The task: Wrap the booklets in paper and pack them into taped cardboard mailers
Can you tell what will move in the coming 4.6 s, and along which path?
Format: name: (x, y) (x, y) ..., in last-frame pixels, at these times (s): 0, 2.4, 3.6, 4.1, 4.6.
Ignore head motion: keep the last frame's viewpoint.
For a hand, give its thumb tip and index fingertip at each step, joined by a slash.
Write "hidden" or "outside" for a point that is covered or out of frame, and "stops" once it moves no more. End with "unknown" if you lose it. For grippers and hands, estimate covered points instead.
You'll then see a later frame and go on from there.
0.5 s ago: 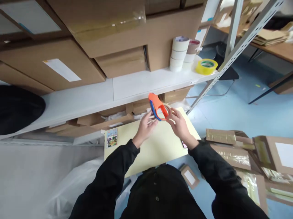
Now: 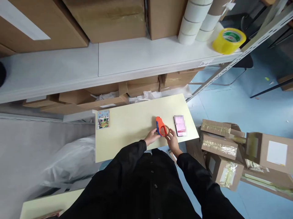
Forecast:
white wrapping paper sheet: hidden (71, 165) (43, 177) (102, 157) (116, 144)
right hand: (165, 137)/(164, 137) (88, 156)/(90, 156) (110, 139)/(112, 140) (142, 137)/(143, 138) (154, 129)/(153, 128)

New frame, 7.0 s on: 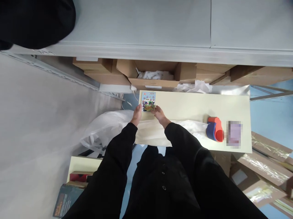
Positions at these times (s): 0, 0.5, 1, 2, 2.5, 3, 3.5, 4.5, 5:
white wrapping paper sheet: (176, 130) (176, 130) (176, 130) (176, 130) (176, 130) (171, 139) (158, 137) (158, 135) (165, 134)
small colorful booklet: (148, 102) (160, 113) (192, 128) (195, 136) (193, 133) (196, 134) (184, 127) (180, 130) hidden
right hand: (151, 110)/(153, 107) (166, 120)/(168, 118) (199, 136)/(199, 133) (200, 145)/(201, 142) (197, 142)/(203, 137) (203, 139)/(204, 141) (183, 139)/(181, 133) (181, 136)/(188, 132) (187, 134)/(186, 128)

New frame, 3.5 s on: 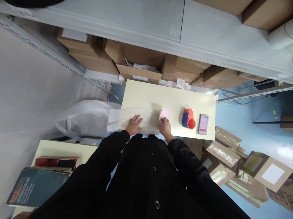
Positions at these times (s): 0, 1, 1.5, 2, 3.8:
white wrapping paper sheet: (138, 119) (138, 119) (144, 117) (144, 119) (142, 119)
left hand: (141, 129)/(143, 119) (117, 119)/(115, 118) (129, 117)/(127, 117) (135, 118)/(132, 110) (134, 121)/(130, 124)
right hand: (161, 126)/(161, 121) (160, 124)/(167, 122) (165, 122)/(165, 117) (157, 120)/(155, 117) (154, 124)/(159, 118)

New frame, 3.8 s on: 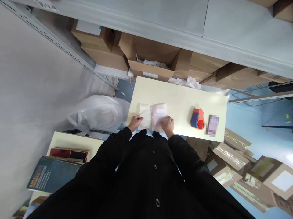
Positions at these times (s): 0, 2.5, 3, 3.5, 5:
white wrapping paper sheet: (153, 117) (142, 87) (142, 86) (142, 85) (144, 90)
left hand: (144, 118)/(140, 121) (140, 103)/(139, 94) unknown

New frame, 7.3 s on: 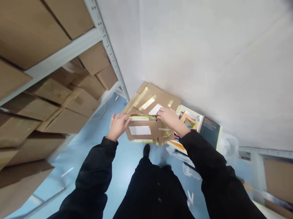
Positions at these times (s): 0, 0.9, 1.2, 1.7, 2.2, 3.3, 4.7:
small cardboard mailer box with white label: (144, 129) outside outside outside outside outside outside
left hand: (130, 120)/(130, 117) outside outside outside outside outside outside
right hand: (157, 117)/(158, 117) outside outside outside outside outside outside

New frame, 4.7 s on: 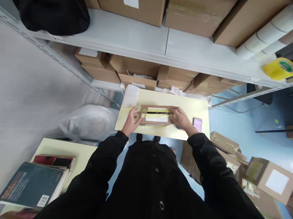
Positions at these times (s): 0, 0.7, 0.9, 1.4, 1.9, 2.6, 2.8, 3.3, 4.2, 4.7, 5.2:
orange and blue tape dispenser: hidden (180, 120) (180, 121) (192, 105) (164, 105) (164, 111) (165, 112) (165, 113) (164, 115) stops
small cardboard mailer box with white label: (157, 116) (163, 111) (165, 110) (158, 111) (153, 115) (153, 116) (153, 116) (153, 116) (153, 116) (153, 116) (159, 118)
left hand: (141, 118)/(136, 107) (154, 126)/(156, 113) (153, 126)/(155, 113) (153, 127)/(155, 113) (151, 126)/(153, 113) (146, 119)/(145, 110) (148, 122)/(145, 112) (152, 107)/(153, 110) (151, 112)/(150, 114) (147, 115)/(145, 118) (146, 117)/(145, 118)
right hand: (171, 118)/(169, 109) (181, 120)/(183, 112) (180, 125)/(182, 124) (194, 110)/(193, 113) (168, 99)/(173, 107) (163, 105)/(170, 109) (165, 107)/(172, 112) (167, 107)/(173, 112) (167, 108)/(173, 113) (165, 108)/(171, 113) (165, 110)/(172, 113)

